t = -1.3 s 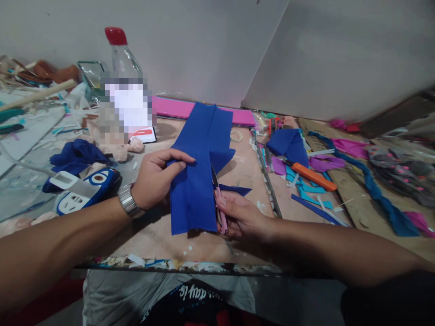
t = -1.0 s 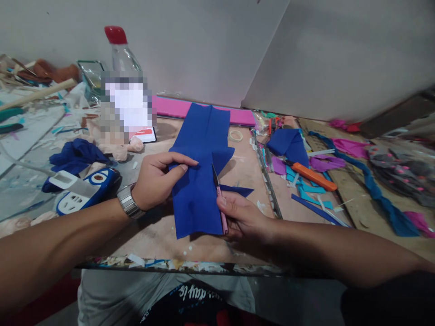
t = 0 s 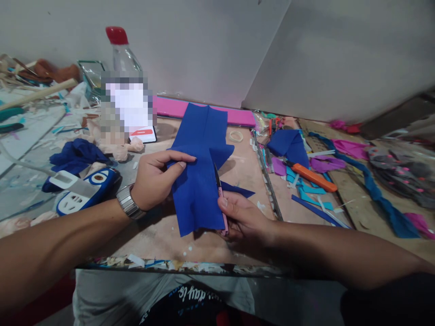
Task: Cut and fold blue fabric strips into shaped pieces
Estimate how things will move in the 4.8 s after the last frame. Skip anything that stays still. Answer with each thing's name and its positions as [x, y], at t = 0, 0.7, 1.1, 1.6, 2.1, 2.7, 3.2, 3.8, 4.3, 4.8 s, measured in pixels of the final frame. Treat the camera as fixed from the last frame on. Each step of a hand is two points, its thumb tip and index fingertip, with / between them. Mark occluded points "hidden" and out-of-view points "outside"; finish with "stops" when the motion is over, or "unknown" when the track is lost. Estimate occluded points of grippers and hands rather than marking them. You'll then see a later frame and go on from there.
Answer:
left hand: [185, 162]/[194, 159] [185, 157]/[191, 146] [191, 162]/[192, 148] [192, 166]/[195, 161] [193, 165]/[196, 161] [198, 166]/[195, 151] [196, 167]/[191, 140] [194, 163]/[185, 134] stops
right hand: [216, 197]/[212, 211] [216, 198]/[214, 213] [218, 199]/[216, 211] [220, 195]/[216, 211] [219, 195]/[219, 214] [218, 198]/[209, 203] [216, 198]/[204, 202] [218, 187]/[213, 202] [220, 191]/[224, 210] [217, 191]/[222, 209]

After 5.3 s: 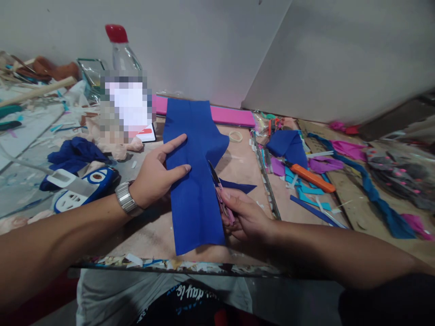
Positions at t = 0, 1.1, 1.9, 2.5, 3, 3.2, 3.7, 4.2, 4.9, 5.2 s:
pink thread snips: [221, 192] [221, 192] [223, 192] [222, 194] [216, 209] [217, 206] [219, 200] [221, 192] stops
left hand: [193, 166]/[186, 135] [192, 162]/[185, 131] [190, 159]/[182, 127] [188, 159]/[185, 126] [187, 157]/[182, 128] [190, 165]/[190, 131] [196, 172]/[197, 139] [194, 171]/[192, 136] stops
right hand: [218, 191]/[221, 208] [218, 191]/[221, 208] [219, 188]/[224, 206] [220, 192]/[225, 209] [214, 209]/[224, 227] [216, 208]/[221, 225] [215, 201]/[212, 213] [215, 193]/[211, 197] [217, 191]/[212, 202] [217, 193]/[207, 201]

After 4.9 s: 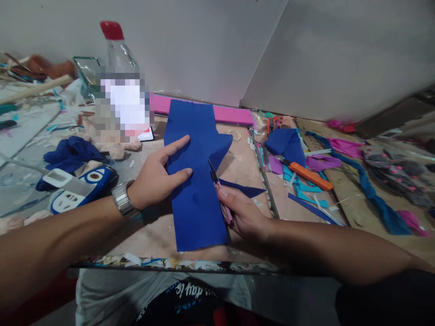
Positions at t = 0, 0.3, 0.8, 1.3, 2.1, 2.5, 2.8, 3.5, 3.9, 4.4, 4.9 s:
left hand: [194, 171]/[190, 136] [195, 171]/[191, 137] [194, 170]/[190, 136] [195, 171]/[190, 136] [195, 171]/[190, 136] [195, 170]/[190, 135] [196, 173]/[192, 137] [198, 175]/[193, 138] [199, 175]/[192, 138] [200, 178]/[195, 139] [201, 180]/[196, 137]
right hand: [215, 190]/[210, 200] [215, 191]/[205, 200] [215, 191]/[215, 209] [213, 191]/[215, 208] [214, 190]/[217, 210] [213, 191]/[214, 208] [215, 191]/[214, 204] [213, 188]/[202, 197] [216, 188]/[205, 196] [216, 187]/[201, 190] [216, 185]/[207, 194]

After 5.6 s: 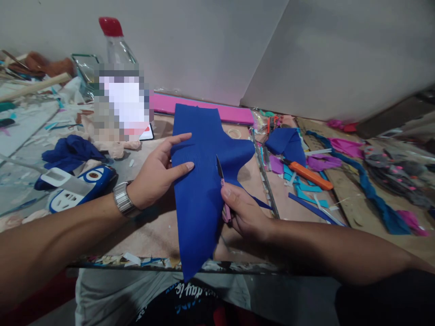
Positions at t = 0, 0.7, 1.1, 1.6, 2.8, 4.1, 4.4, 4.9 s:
left hand: [198, 164]/[193, 136] [199, 165]/[198, 143] [198, 165]/[197, 143] [199, 168]/[197, 139] [199, 173]/[199, 140] [196, 165]/[193, 135] [198, 167]/[194, 135] [199, 170]/[197, 137]
right hand: [219, 184]/[219, 203] [219, 186]/[203, 187] [220, 187]/[215, 202] [219, 186]/[208, 191] [219, 185]/[215, 201] [221, 185]/[219, 202] [219, 186]/[215, 200] [221, 184]/[222, 205]

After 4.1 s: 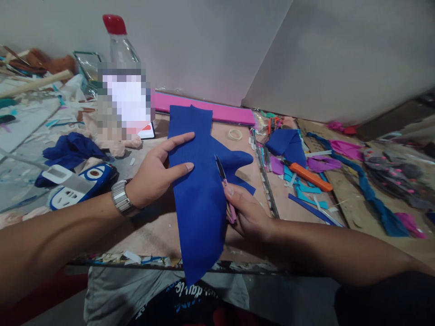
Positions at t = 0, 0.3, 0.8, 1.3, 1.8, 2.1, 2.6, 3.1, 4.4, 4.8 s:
large blue fabric strip: [200, 182] [200, 183] [201, 185] [203, 187] [199, 185] [202, 189] [203, 192] [195, 190] [194, 193] [194, 194]
left hand: [198, 165]/[195, 134] [200, 166]/[196, 135] [201, 169]/[199, 136] [204, 173]/[201, 140] [195, 160]/[194, 133] [202, 173]/[199, 137] [206, 174]/[206, 144] [194, 166]/[185, 131] [191, 168]/[190, 134] [193, 169]/[190, 134]

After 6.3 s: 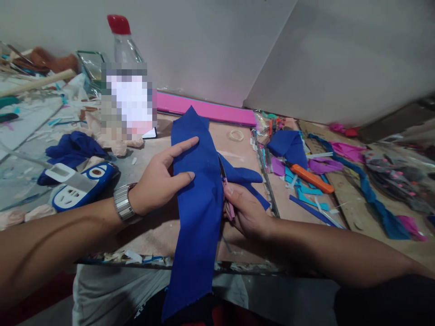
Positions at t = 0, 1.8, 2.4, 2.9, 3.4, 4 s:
large blue fabric strip: [199, 199] [204, 201] [190, 206] [185, 203] [183, 204] [188, 204]
pink thread snips: [226, 188] hidden [221, 221] [219, 197] [212, 214] [214, 210]
left hand: [197, 174]/[199, 138] [201, 179]/[207, 143] [188, 161]/[191, 135] [194, 154]/[189, 139] [198, 163]/[193, 139] [197, 166]/[193, 128]

